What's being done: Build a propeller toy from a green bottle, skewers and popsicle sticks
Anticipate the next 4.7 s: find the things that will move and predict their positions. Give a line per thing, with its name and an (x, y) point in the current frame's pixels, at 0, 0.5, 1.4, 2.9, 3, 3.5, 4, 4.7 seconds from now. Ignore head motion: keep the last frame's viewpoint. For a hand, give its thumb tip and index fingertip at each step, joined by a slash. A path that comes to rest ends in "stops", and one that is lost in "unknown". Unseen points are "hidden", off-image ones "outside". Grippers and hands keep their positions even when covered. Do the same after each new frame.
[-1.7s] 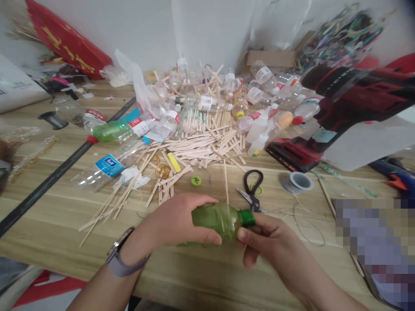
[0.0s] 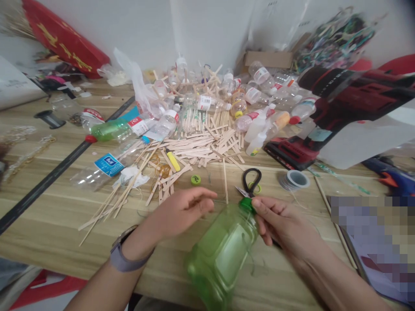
green plastic bottle: (222, 249) (225, 200) (222, 203) (221, 202) (220, 202) (221, 201) (222, 201) (219, 205)
thin green wire: (253, 257) (245, 255) (238, 259) (238, 261) (238, 261) stops
left hand: (216, 202)/(216, 198) (213, 225)/(217, 227) (213, 209)/(216, 217) (213, 211)/(217, 216) (214, 211)/(217, 220) (207, 206)/(212, 217) (211, 205)/(216, 217) (205, 207)/(214, 187)
right hand: (248, 200)/(256, 223) (258, 187)/(255, 201) (253, 198)/(248, 210) (252, 200)/(248, 212) (252, 199)/(248, 212) (252, 201)/(247, 213) (253, 202)/(248, 215) (249, 204)/(246, 218)

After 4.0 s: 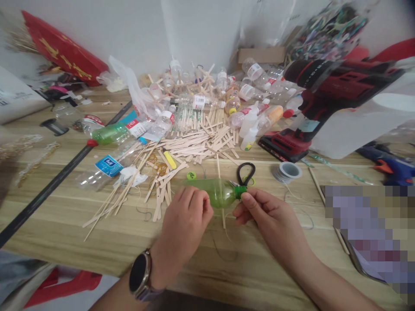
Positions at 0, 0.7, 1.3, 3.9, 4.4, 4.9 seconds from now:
green plastic bottle: (213, 193) (210, 197) (205, 209) (220, 182) (220, 180) (222, 176)
thin green wire: (224, 246) (223, 247) (220, 246) (213, 226) (212, 231) (217, 230)
left hand: (203, 197)/(208, 208) (199, 200)/(207, 181) (200, 215)/(212, 190) (135, 160)/(206, 141) (207, 192)/(219, 168) unknown
right hand: (239, 191)/(238, 205) (235, 193)/(236, 208) (227, 208)/(231, 223) (226, 223)/(221, 222) (224, 236)/(229, 241) (242, 230)/(224, 222)

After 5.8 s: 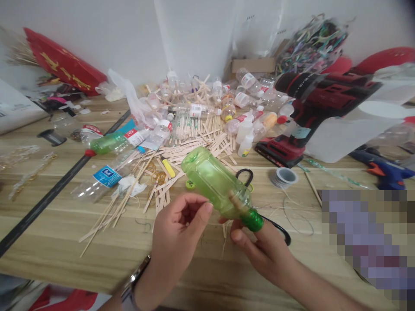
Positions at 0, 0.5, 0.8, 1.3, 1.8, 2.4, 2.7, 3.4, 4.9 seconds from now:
green plastic bottle: (218, 186) (217, 187) (218, 187) (219, 187) (219, 188) (217, 192) (217, 192) (217, 195) (210, 202)
thin green wire: (219, 229) (219, 230) (218, 229) (219, 229) (219, 230) (220, 232) (219, 233) (220, 235) (217, 249)
left hand: (209, 204)/(209, 205) (204, 201)/(207, 205) (205, 198)/(206, 206) (207, 195)/(207, 205) (205, 198)/(206, 207) (208, 208)/(206, 218) (206, 206)/(208, 214) (213, 207)/(197, 220) (194, 202)/(216, 190)
right hand: (233, 232)/(224, 228) (233, 236)/(223, 228) (232, 240)/(222, 230) (232, 245)/(222, 231) (234, 246)/(219, 225) (234, 245)/(228, 241) (235, 243)/(225, 237) (233, 249)/(226, 241) (229, 270)/(220, 260)

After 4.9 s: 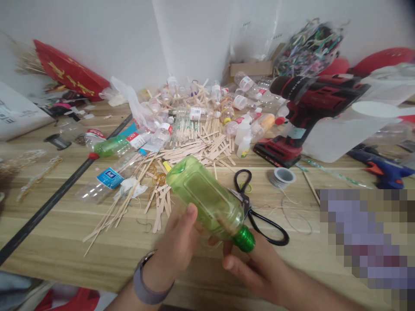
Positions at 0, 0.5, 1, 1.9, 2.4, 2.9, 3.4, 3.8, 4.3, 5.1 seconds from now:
green plastic bottle: (207, 200) (207, 199) (206, 201) (211, 192) (208, 196) stops
thin green wire: (214, 244) (213, 244) (214, 244) (214, 241) (212, 237) (213, 238) (211, 229) stops
right hand: (225, 264)/(218, 256) (224, 258)/(226, 258) (221, 260)/(226, 262) (223, 242)/(214, 236) (221, 244)/(213, 237) (219, 245)/(213, 238) (220, 247)/(215, 240) (220, 247)/(214, 241) (220, 247)/(214, 241) (220, 246)/(211, 238)

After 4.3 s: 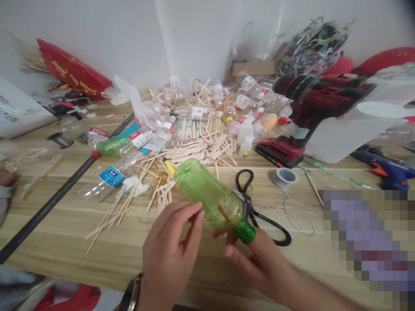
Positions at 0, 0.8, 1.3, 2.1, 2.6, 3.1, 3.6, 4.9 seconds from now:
left hand: (196, 213)/(202, 207) (196, 214)/(202, 212) (196, 218)/(207, 209) (196, 214)/(205, 205) (195, 212)/(200, 208) (196, 213)/(204, 213) (198, 215)/(205, 211) (211, 209)/(214, 196)
right hand: (222, 247)/(216, 240) (222, 246)/(213, 237) (224, 249)/(214, 239) (226, 250)/(214, 237) (227, 248)/(213, 234) (226, 248)/(215, 236) (225, 246)/(214, 237) (229, 265)/(215, 247)

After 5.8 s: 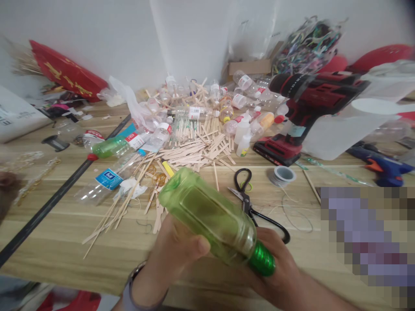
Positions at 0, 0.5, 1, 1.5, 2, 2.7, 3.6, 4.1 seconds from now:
green plastic bottle: (213, 218) (202, 207) (199, 200) (198, 195) (201, 199) (206, 204) (200, 199) (197, 196)
left hand: (209, 239)/(216, 208) (195, 212)/(195, 189) (196, 205)/(189, 192) (195, 197)/(192, 191) (198, 202)/(198, 184) (200, 206)/(205, 188) (196, 200)/(197, 188) (190, 197)/(193, 183)
right hand: (235, 249)/(238, 265) (231, 234)/(234, 250) (234, 238)/(227, 242) (233, 228)/(229, 234) (231, 228)/(230, 238) (230, 224)/(235, 245) unknown

